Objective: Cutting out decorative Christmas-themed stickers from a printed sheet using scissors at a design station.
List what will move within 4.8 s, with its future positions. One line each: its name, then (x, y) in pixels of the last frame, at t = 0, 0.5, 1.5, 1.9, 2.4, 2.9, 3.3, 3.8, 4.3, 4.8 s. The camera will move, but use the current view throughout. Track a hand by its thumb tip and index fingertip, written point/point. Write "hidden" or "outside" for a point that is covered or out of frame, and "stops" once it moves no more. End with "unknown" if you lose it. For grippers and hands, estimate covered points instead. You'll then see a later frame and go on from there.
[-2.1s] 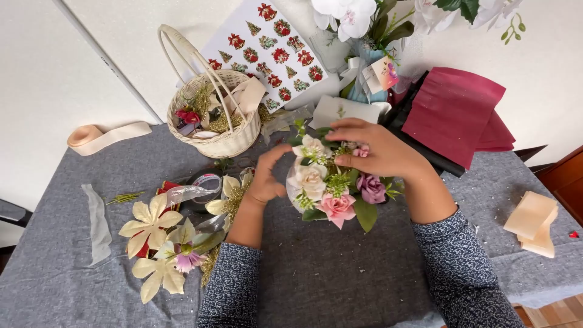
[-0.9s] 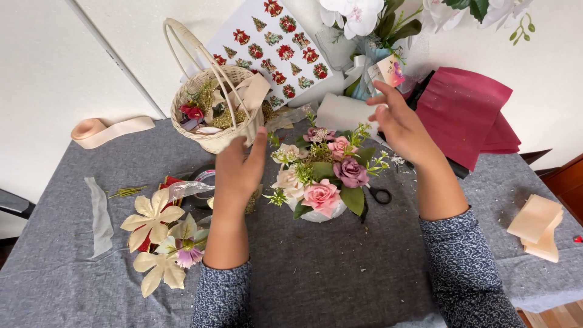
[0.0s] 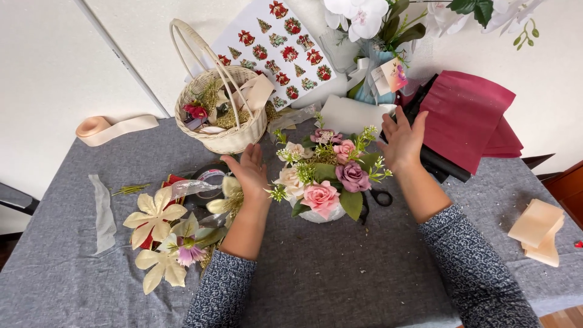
white pot of artificial roses: (323, 177) (325, 146) (325, 148) (326, 149) (322, 149) (316, 150) (312, 161) (293, 166) stops
left hand: (221, 157)/(249, 143) (253, 161)/(264, 111) (260, 194)/(246, 118) (262, 196)/(245, 120) (259, 199)/(239, 122) (214, 164)/(231, 113) (282, 164)/(262, 122) (250, 117)/(253, 113) (378, 160)/(359, 112) (336, 131)/(299, 106)
right hand: (428, 113)/(399, 107) (382, 131)/(342, 142) (397, 160)/(366, 169) (398, 165)/(370, 171) (400, 168)/(376, 172) (350, 115)/(339, 129) (354, 114)/(338, 127) (374, 110)/(371, 103) (358, 106)/(337, 97) (266, 199)/(266, 161)

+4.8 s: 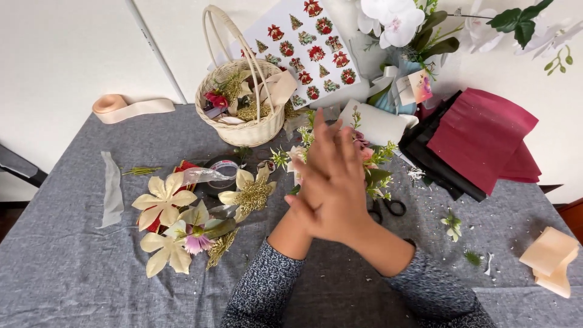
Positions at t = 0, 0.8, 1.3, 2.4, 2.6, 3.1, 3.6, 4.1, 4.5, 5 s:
white pot of artificial roses: (335, 164) (335, 164) (335, 164) (335, 164) (335, 164) (335, 164) (335, 164) (349, 156) (393, 147) (398, 156)
left hand: (360, 136)/(325, 107) (373, 189)/(382, 191) (379, 158)/(377, 126) (323, 145)/(319, 164) (333, 163)/(317, 111) (323, 155)/(286, 116) (291, 132)/(252, 138) (327, 129)/(295, 129) (373, 147)/(342, 132) (344, 161)/(318, 141)
right hand: (285, 196)/(290, 158) (369, 157)/(340, 147) (365, 148)/(357, 116) (377, 149)/(381, 156) (362, 165)/(362, 114) (355, 192)/(350, 168) (361, 166)/(389, 111) (381, 151)/(369, 144) (434, 144)/(428, 130) (376, 117)/(372, 97)

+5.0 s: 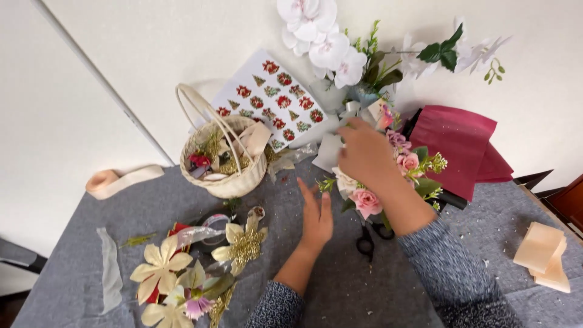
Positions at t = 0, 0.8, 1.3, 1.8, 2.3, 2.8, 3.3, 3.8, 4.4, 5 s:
Christmas sticker sheet: (270, 103) (264, 106) (276, 95) (283, 97) (279, 98) (276, 97) (280, 82) (298, 64) (340, 118) (289, 170)
left hand: (325, 195)/(298, 180) (338, 213)/(315, 192) (335, 211)/(313, 190) (275, 171)/(276, 170) (261, 149)/(246, 151) (243, 153)/(241, 173) (259, 148)/(245, 165) (259, 147)/(226, 141) (309, 185)/(298, 173) (291, 219)/(295, 216)
right hand: (343, 150)/(337, 133) (299, 107)/(295, 93) (313, 74)/(303, 72) (315, 92)/(303, 79) (314, 95)/(299, 82) (316, 95)/(299, 81) (331, 80)/(316, 64) (365, 62)/(357, 34) (415, 126)/(421, 101) (419, 135)/(416, 120)

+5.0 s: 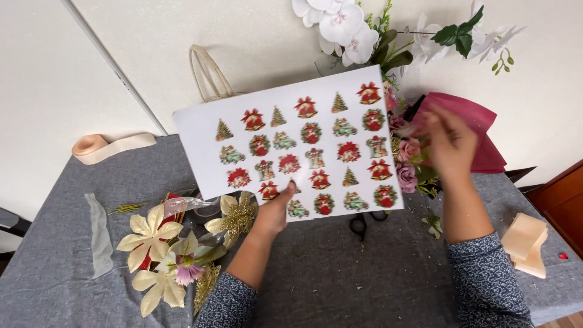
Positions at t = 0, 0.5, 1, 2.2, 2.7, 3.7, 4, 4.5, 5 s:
white pot of artificial roses: (399, 159) (377, 158) (377, 155) (297, 138) (298, 129) (301, 134) stops
Christmas sticker sheet: (290, 148) (256, 153) (281, 179) (317, 247) (302, 233) (277, 170) (263, 171) (242, 164) (246, 166)
black-handled scissors: (364, 221) (364, 221) (364, 221) (364, 221) (368, 221) (375, 219) (396, 190) (411, 193) (411, 193)
cream and gold glitter poinsettia: (234, 218) (234, 218) (234, 218) (252, 244) (243, 237) (223, 221) stops
left hand: (288, 197)/(291, 194) (253, 204)/(256, 200) (279, 214)/(276, 213) (300, 271)/(280, 283) (283, 261)/(286, 249) (271, 210)/(279, 216) (259, 215)/(263, 225) (244, 214)/(240, 236) (238, 213)/(234, 198)
right hand: (426, 120)/(425, 105) (405, 175)/(391, 131) (396, 163)/(395, 120) (313, 139)/(327, 117) (336, 145)/(339, 108) (357, 227)/(353, 206) (392, 207)/(384, 195) (336, 249)/(330, 244) (328, 247)/(322, 239)

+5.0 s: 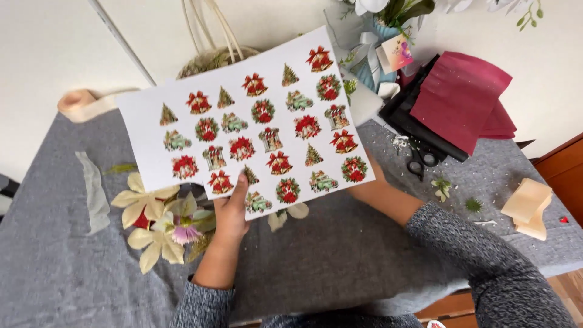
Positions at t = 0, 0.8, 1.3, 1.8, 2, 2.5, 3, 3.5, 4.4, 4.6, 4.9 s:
Christmas sticker sheet: (248, 128) (259, 133) (308, 170) (332, 199) (324, 196) stops
black-handled scissors: (417, 157) (417, 157) (417, 157) (417, 157) (417, 157) (417, 157) (417, 157) (417, 157) (425, 141) (431, 136) (408, 128)
left hand: (241, 176)/(236, 160) (257, 181)/(246, 165) (302, 202)/(301, 190) (285, 211)/(298, 231) (341, 191)/(337, 163) (343, 178)/(344, 167) (302, 153)/(296, 147) (324, 175)/(322, 141) (335, 187)/(317, 138) stops
right hand: (332, 212)/(325, 206) (358, 140)/(356, 145) (406, 125)/(379, 132) (372, 163)/(390, 142) (320, 182)/(318, 166) (308, 191)/(317, 167) (316, 170)/(316, 164) (355, 158)/(351, 145) (441, 157)/(444, 150) (439, 158)/(454, 141) (385, 142)/(398, 120)

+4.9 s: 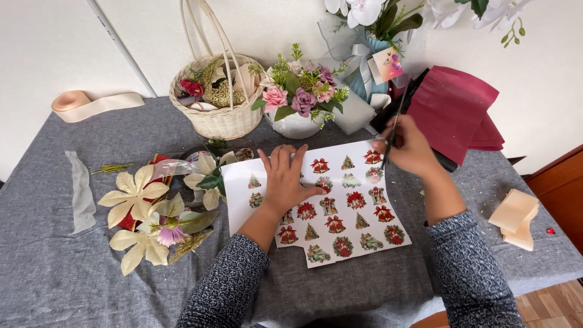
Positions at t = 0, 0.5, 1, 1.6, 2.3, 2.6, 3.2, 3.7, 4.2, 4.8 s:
Christmas sticker sheet: (313, 200) (332, 171) (336, 177) (311, 120) (336, 115) (333, 107) (327, 110) (337, 116) (329, 142) (354, 151)
black-handled scissors: (394, 132) (426, 121) (414, 127) (356, 183) (314, 206) (311, 196) (309, 198) (312, 200) (311, 202) (316, 192)
left hand: (324, 192)/(306, 146) (294, 162)/(253, 128) (271, 174)/(271, 171) (232, 165)/(224, 155) (237, 172)/(236, 167) (240, 173)/(237, 166) (235, 169)/(231, 160) (236, 174)/(234, 168) (249, 171)/(250, 168) (252, 170)/(255, 169)
right hand: (374, 148)/(387, 127) (389, 126)/(408, 118) (395, 125)/(409, 119) (375, 188)/(335, 177) (318, 225)/(303, 215) (309, 219)/(308, 215) (307, 215)/(312, 215) (308, 217)/(316, 220) (314, 209)/(312, 231) (313, 210)/(313, 218)

